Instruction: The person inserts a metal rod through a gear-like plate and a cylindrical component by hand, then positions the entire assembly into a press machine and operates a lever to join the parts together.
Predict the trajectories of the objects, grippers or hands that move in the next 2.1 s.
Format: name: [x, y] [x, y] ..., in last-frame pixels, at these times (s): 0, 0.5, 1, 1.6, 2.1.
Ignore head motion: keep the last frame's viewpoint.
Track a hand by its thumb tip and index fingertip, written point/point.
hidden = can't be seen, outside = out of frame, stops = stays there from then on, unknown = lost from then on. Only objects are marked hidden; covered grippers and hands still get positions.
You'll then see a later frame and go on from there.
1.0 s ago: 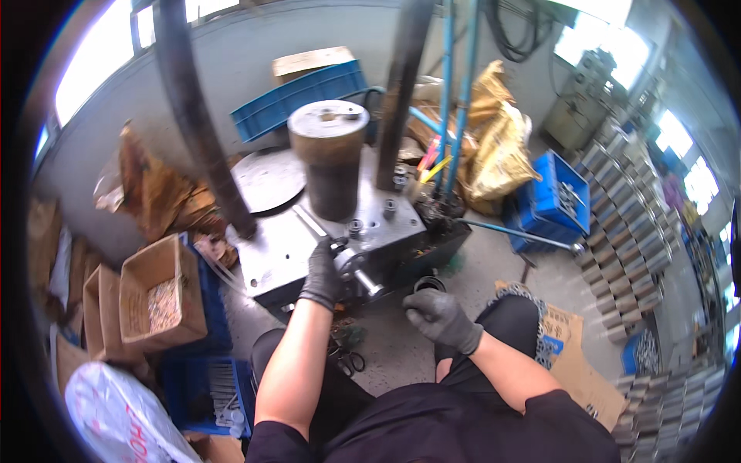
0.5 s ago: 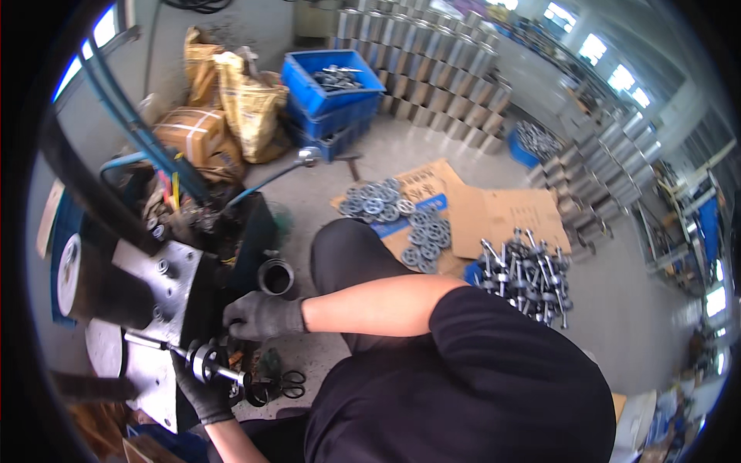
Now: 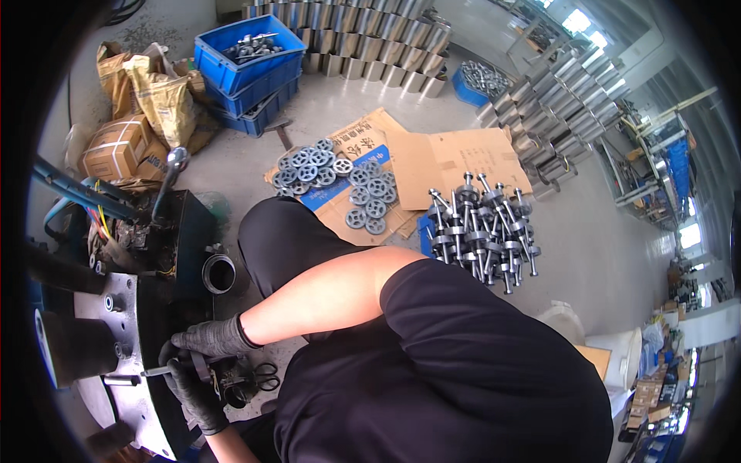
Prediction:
metal shaft assembly with gear: [193, 363] [298, 218] [519, 226] stops
left hand: [166, 359]/[174, 339] [188, 308]/[185, 296] [215, 313]/[212, 297] [221, 320]/[219, 304] [219, 328]/[215, 311]
right hand: [178, 340]/[180, 357] [309, 188]/[286, 200] [519, 211]/[514, 213] [497, 252]/[505, 241] [492, 249]/[497, 244]

